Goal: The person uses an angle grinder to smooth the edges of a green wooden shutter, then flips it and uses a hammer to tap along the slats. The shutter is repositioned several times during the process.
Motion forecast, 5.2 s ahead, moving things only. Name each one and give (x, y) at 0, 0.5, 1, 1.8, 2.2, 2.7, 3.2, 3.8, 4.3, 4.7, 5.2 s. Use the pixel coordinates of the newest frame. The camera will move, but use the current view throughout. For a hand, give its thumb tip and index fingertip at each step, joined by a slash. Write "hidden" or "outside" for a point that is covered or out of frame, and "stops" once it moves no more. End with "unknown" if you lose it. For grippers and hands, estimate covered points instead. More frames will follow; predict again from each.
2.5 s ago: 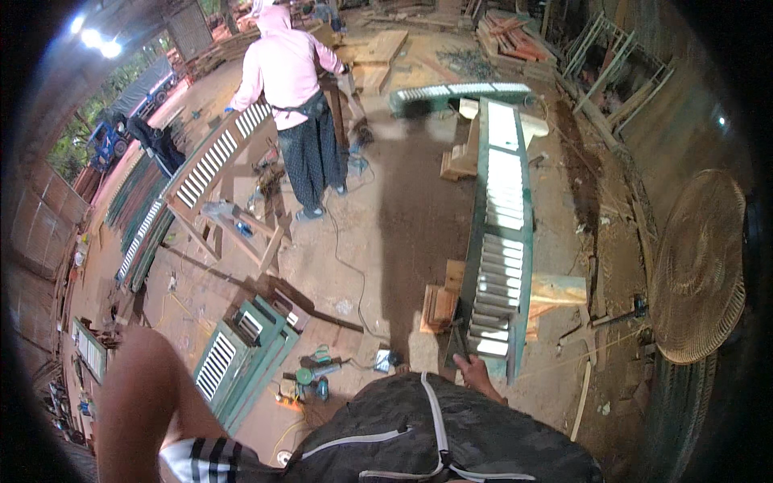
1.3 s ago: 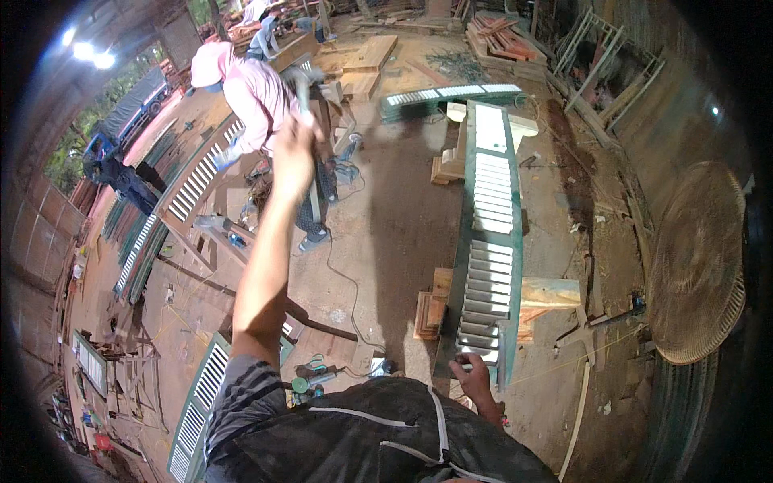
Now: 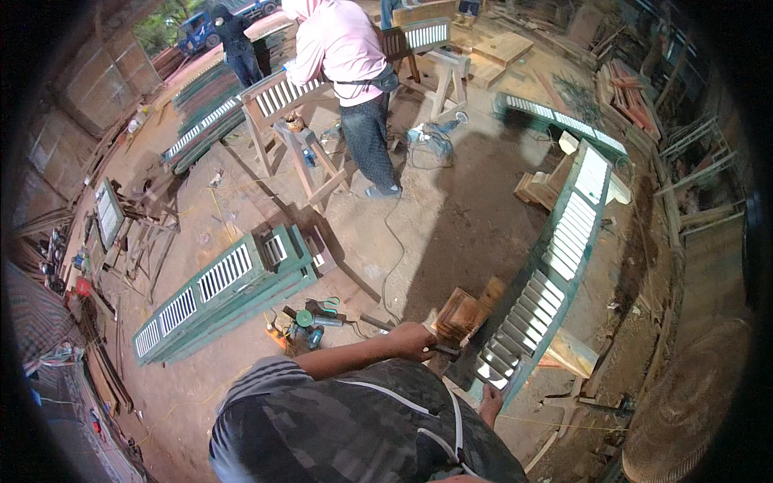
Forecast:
green louvered wooden shutter: (553, 273) (557, 271) (558, 272) (556, 278) (556, 279) (575, 302) (532, 319) stops
claw hammer: hidden hidden (510, 376) (509, 377) (508, 377) (527, 397) (490, 455) (533, 440) (515, 413) (499, 413) (525, 441)
flat metal pry bar: (408, 337) (430, 351) (430, 350) (428, 348) (428, 354) (452, 364) (485, 375) (486, 357) (481, 358) (479, 355) (471, 344)
left hand: (431, 355)/(426, 349) (435, 361)/(435, 357) (442, 366)/(440, 359) (445, 368)/(439, 360) (449, 374)/(433, 365) (459, 377)/(453, 372) (492, 395)/(494, 390) (494, 373)/(492, 364) (490, 369)/(489, 362) (482, 368)/(485, 360) (475, 355)/(479, 348)
right hand: (483, 386)/(485, 388) (473, 363)/(460, 363) (493, 383)/(507, 385) (493, 396)/(506, 387) (489, 395)/(506, 387) (514, 404)/(513, 410) (482, 453)/(476, 456) (529, 436)/(521, 438) (518, 416)/(503, 422) (493, 420)/(484, 420) (535, 453)/(520, 452)

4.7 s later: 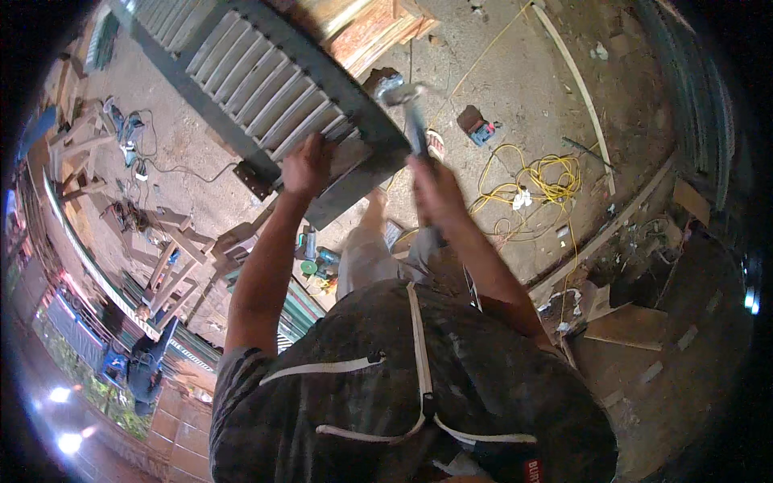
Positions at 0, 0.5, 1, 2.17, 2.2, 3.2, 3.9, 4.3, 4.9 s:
green louvered wooden shutter: (251, 78) (251, 78) (251, 78) (251, 78) (251, 78) (251, 78) (256, 106) (224, 52) (224, 52)
claw hammer: (419, 147) (495, 132) (600, 131) (560, 150) (591, 162) (564, 207) (445, 125) (470, 141) (326, 196)
flat metal pry bar: (310, 159) (294, 167) (300, 165) (286, 188) (287, 186) (294, 244) (323, 225) (332, 248) (290, 261)
left hand: (335, 151)/(324, 145) (315, 157)/(305, 149) (318, 153)/(309, 149) (309, 176)/(303, 169) (308, 176)/(302, 170) (308, 242)/(305, 238) (328, 215)/(328, 210) (339, 235)/(338, 233) (296, 254)/(294, 260)
right hand: (424, 168)/(423, 175) (532, 131)/(515, 145) (603, 120)/(573, 132) (501, 160)/(490, 161) (541, 151)/(522, 150) (535, 197)/(535, 193) (428, 124)/(431, 123) (451, 139)/(458, 152) (315, 208)/(330, 217)

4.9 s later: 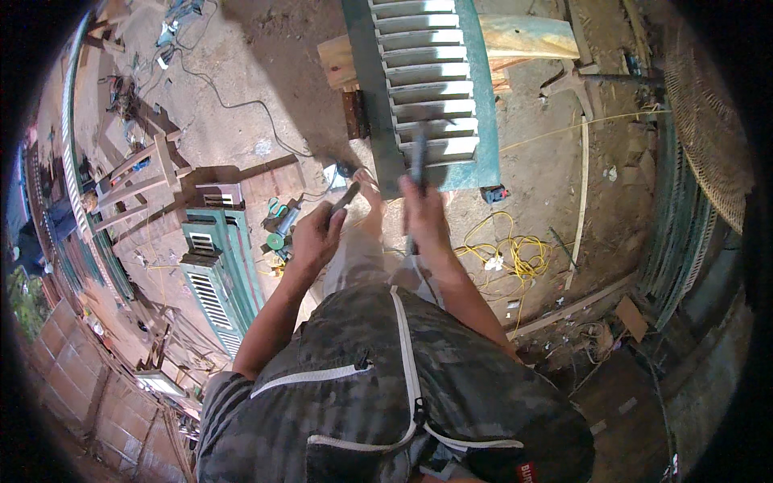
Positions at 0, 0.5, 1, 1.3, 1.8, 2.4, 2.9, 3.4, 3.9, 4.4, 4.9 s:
claw hammer: (417, 175) (550, 218) (612, 171) (561, 154) (631, 169) (614, 158) (644, 199) (573, 160) (482, 128) (540, 145) (626, 162)
flat metal pry bar: (329, 217) (432, 97) (412, 94) (414, 102) (407, 105) (397, 106) (396, 106) (398, 103) (392, 98) (390, 101) (385, 101)
left hand: (343, 213)/(331, 219) (481, 109)/(467, 99) (451, 99)/(439, 97) (453, 108)/(440, 102) (442, 113)/(426, 106) (430, 113)/(413, 107) (432, 112)/(419, 99) (430, 114)/(415, 101) (428, 106)/(419, 92) (421, 111)/(409, 100) (420, 109)/(410, 95)
right hand: (404, 179)/(403, 196) (545, 217)/(532, 238) (607, 171)/(592, 173) (548, 150)/(540, 163) (625, 162)/(614, 176) (601, 152)/(586, 161) (619, 176)/(614, 185) (591, 196)/(604, 200) (560, 170)/(560, 178) (571, 174)/(572, 179) (606, 169)/(603, 170)

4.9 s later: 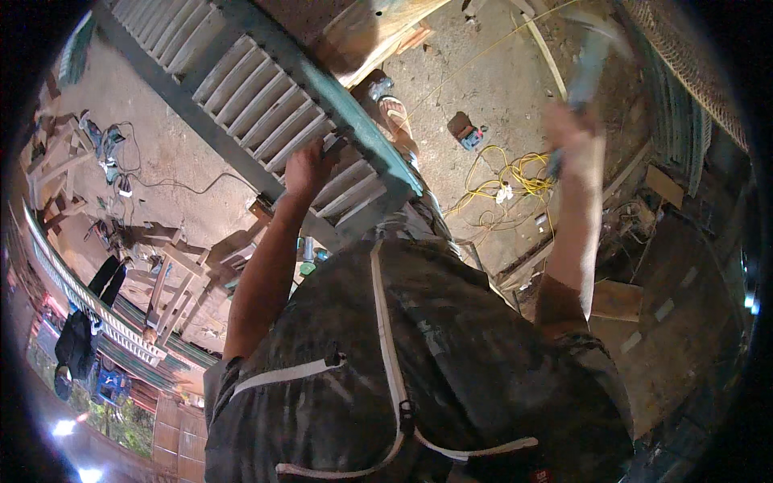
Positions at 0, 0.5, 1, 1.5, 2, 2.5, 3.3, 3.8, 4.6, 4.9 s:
green louvered wooden shutter: (232, 75) (232, 75) (232, 75) (293, 105) (274, 57) (261, 56) (257, 64) (257, 68) (254, 78) (253, 76)
claw hammer: (577, 97) (616, 117) (523, 118) (391, 135) (391, 93) (362, 82) (367, 86) (378, 80) (371, 106) (379, 110)
flat metal pry bar: (308, 167) (312, 168) (319, 214) (297, 245) (330, 241) (327, 236) (329, 235) (324, 234) (325, 235) (324, 259)
left hand: (340, 155)/(326, 142) (341, 157)/(331, 140) (342, 200)/(339, 192) (296, 215)/(291, 211) (327, 215)/(295, 204) (321, 222)/(295, 203) (319, 219)/(302, 201) (314, 219)/(302, 205) (325, 210)/(305, 199) (318, 227)/(306, 219)
right hand: (555, 119)/(553, 113) (538, 119)/(537, 112) (499, 138)/(508, 134) (391, 163)/(396, 157) (384, 114)/(397, 92) (379, 111)/(394, 104) (376, 110)/(390, 104) (387, 109)/(399, 96) (357, 126)/(374, 106) (361, 129)/(373, 109)

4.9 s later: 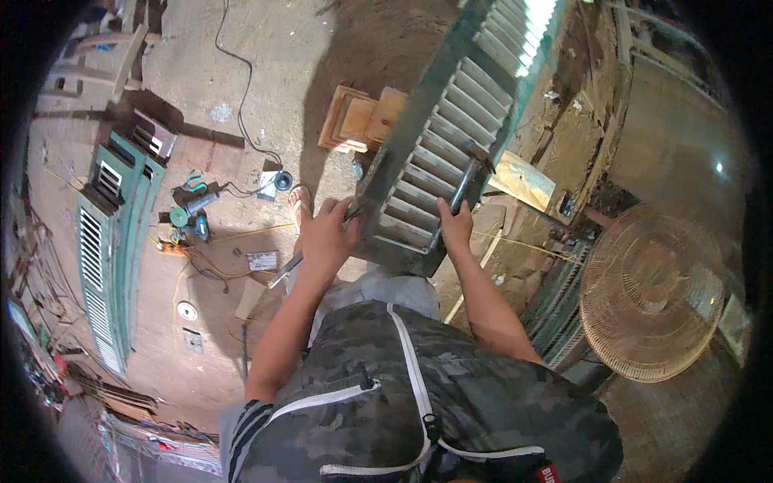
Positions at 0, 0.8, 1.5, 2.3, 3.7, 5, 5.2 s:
green louvered wooden shutter: (471, 103) (475, 109) (475, 109) (483, 108) (510, 114) stops
claw hammer: (457, 203) (504, 280) (472, 243) (433, 307) (523, 299) (570, 334) (475, 239)
flat metal pry bar: (316, 245) (422, 180) (420, 178) (431, 125) (409, 180) (405, 170) (409, 169)
left hand: (354, 218)/(352, 200) (451, 207)/(450, 197) (442, 197)/(432, 186) (453, 138)/(437, 138) (429, 199)/(422, 188) (424, 178)/(416, 172) (426, 181)/(422, 174)
right hand: (437, 199)/(447, 196) (488, 282)/(488, 285) (466, 257)/(456, 262) (430, 310)/(416, 316) (511, 286)/(501, 286) (557, 309)/(548, 309) (508, 283)/(499, 282)

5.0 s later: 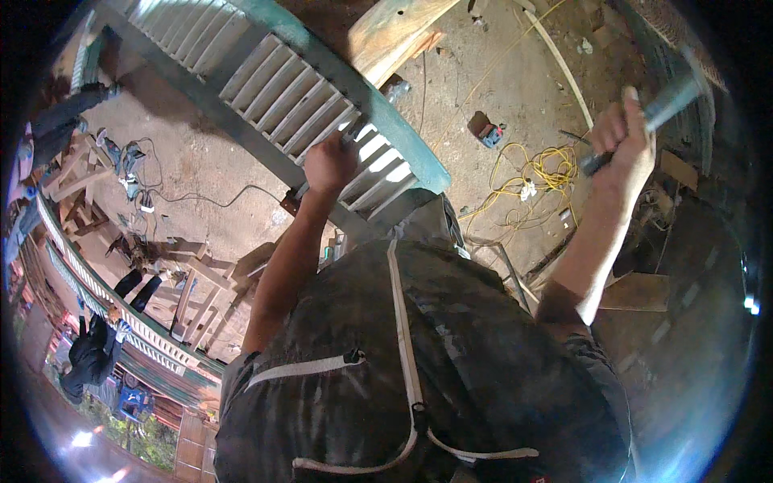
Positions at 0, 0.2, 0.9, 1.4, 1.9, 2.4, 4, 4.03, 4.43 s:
claw hammer: (646, 121) (411, 144) (631, 119) (525, 109) (503, 126) (496, 126) (620, 186) (559, 172) (591, 189)
flat metal pry bar: (331, 158) (330, 155) (320, 164) (322, 155) (279, 236) (362, 220) (351, 157) (354, 159) (346, 163)
left hand: (348, 139)/(341, 142) (350, 141)/(344, 138) (345, 142)/(336, 144) (339, 143)/(330, 143) (302, 207)/(287, 207) (382, 200)/(374, 190) (370, 155)/(360, 151) stops
right hand: (594, 99)/(585, 107) (503, 129)/(498, 134) (590, 97)/(582, 99) (534, 97)/(537, 100) (485, 143)/(496, 140) (478, 147)/(492, 147) (569, 158)/(564, 164) (563, 162)/(557, 165) (577, 166)/(588, 162)

